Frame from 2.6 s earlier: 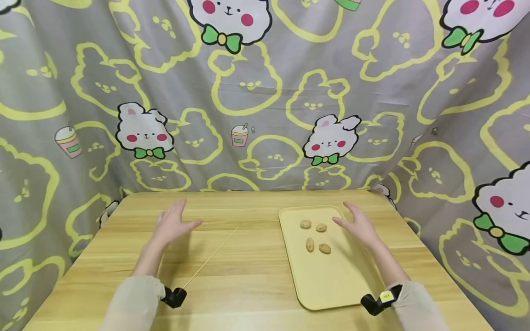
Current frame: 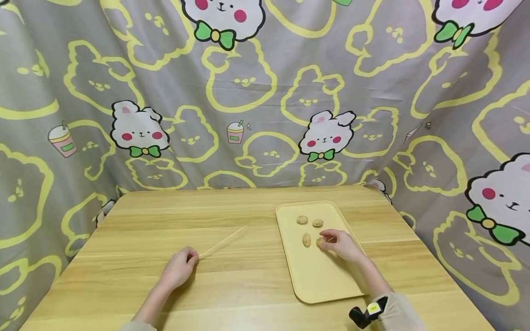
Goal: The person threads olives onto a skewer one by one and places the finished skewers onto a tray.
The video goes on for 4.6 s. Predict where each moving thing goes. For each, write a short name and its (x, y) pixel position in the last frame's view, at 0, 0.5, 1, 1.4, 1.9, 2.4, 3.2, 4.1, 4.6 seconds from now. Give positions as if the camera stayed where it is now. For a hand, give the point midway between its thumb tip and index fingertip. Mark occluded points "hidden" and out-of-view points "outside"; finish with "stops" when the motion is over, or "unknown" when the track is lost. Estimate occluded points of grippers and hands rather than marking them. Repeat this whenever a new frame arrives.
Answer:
thin wooden skewer: (214, 248) (219, 243) (224, 244) (228, 245) (238, 247) (245, 248) (248, 250) (250, 249) (253, 249)
tan olive: (320, 243) (318, 237) (311, 233) (299, 233) (294, 236) (293, 240) (292, 243) stops
left hand: (196, 260) (199, 254) (202, 256) (204, 257) (211, 257) (217, 257) (219, 256) (223, 255) (226, 255)
right hand: (322, 241) (319, 236) (311, 233) (300, 235) (295, 237) (294, 238) (293, 242) (292, 246) (289, 246)

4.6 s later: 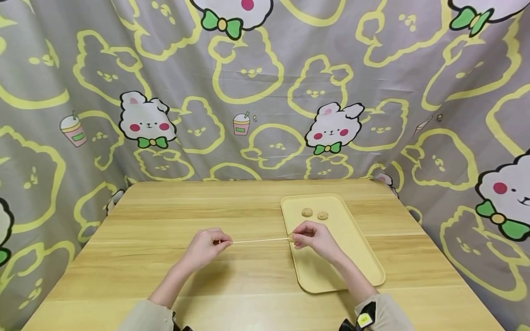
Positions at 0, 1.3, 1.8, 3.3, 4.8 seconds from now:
thin wooden skewer: (258, 240) (256, 236) (256, 233) (265, 229) (275, 223)
tan olive: (293, 237) (301, 233) (303, 228) (296, 224) (292, 222)
left hand: (231, 245) (229, 241) (228, 237) (237, 234) (246, 229)
right hand: (294, 238) (303, 235) (304, 231) (298, 226) (295, 223)

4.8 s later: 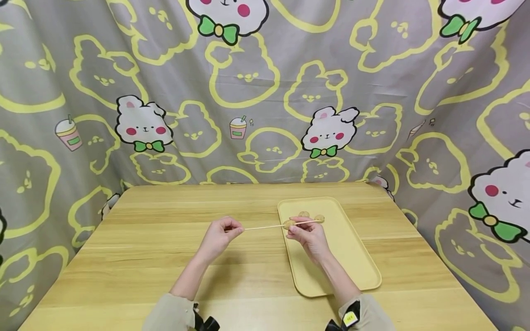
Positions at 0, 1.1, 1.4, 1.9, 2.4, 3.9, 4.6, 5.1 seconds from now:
thin wooden skewer: (272, 226) (278, 225) (279, 225) (280, 226) (282, 226) (285, 229) (284, 231) (278, 228)
tan olive: (288, 224) (285, 223) (285, 224) (282, 227) (281, 226) (278, 230) (279, 231) (272, 230)
left hand: (242, 232) (249, 231) (251, 231) (253, 231) (256, 232) (259, 236) (257, 236) (252, 234)
right hand: (291, 226) (288, 225) (286, 225) (284, 227) (283, 227) (281, 231) (281, 232) (304, 225)

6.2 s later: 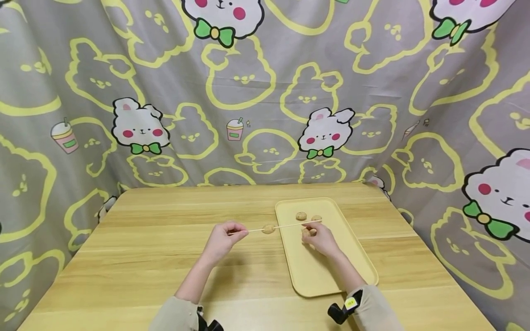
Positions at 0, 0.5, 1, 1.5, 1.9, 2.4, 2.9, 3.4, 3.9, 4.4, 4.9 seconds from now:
thin wooden skewer: (274, 227) (271, 230) (264, 231) (263, 234) (260, 235) (260, 236) (258, 232) (260, 232) (261, 228) (258, 229) (257, 230)
tan olive: (268, 229) (265, 231) (258, 233) (256, 235) (254, 237) (253, 237) (252, 234) (254, 234) (255, 230) (253, 230) (251, 231)
tan olive: (306, 234) (312, 230) (315, 225) (314, 227) (312, 229) (310, 231) (306, 226) (301, 228) (300, 223) (294, 224) (286, 225)
left hand: (247, 234) (244, 237) (237, 238) (234, 240) (233, 242) (232, 241) (230, 239) stops
right hand: (304, 233) (308, 231) (313, 228) (311, 229) (310, 232) (307, 233) (307, 228) (301, 230) (303, 224) (297, 225) (290, 227)

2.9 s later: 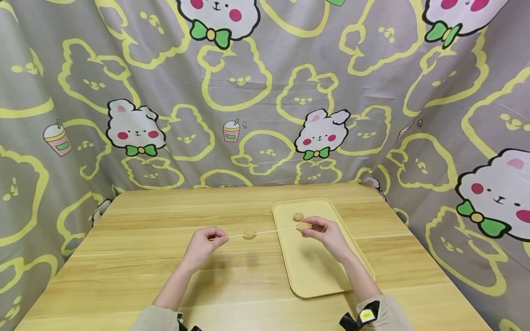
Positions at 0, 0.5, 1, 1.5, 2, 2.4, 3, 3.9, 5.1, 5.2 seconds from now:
tan olive: (303, 227) (298, 229) (298, 224) (292, 225) (284, 226) (280, 227) (277, 227) (274, 229) stops
right hand: (304, 229) (298, 231) (300, 225) (295, 226) (288, 228) (284, 228) (281, 228) (278, 231) (282, 230) (285, 230)

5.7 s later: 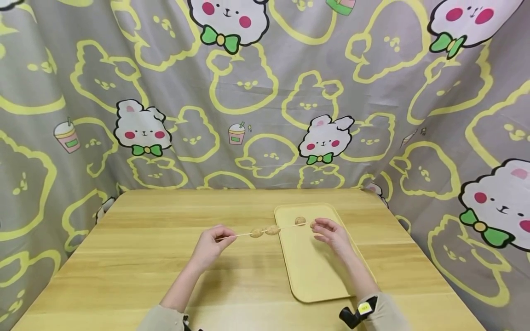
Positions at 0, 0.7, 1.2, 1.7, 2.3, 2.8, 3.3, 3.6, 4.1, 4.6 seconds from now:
tan olive: (315, 224) (315, 224) (315, 225) (316, 225) (315, 222) (309, 224) (307, 227) (307, 230) stops
right hand: (317, 226) (323, 221) (317, 224) (318, 224) (314, 222) (309, 226) (306, 228) (305, 230) stops

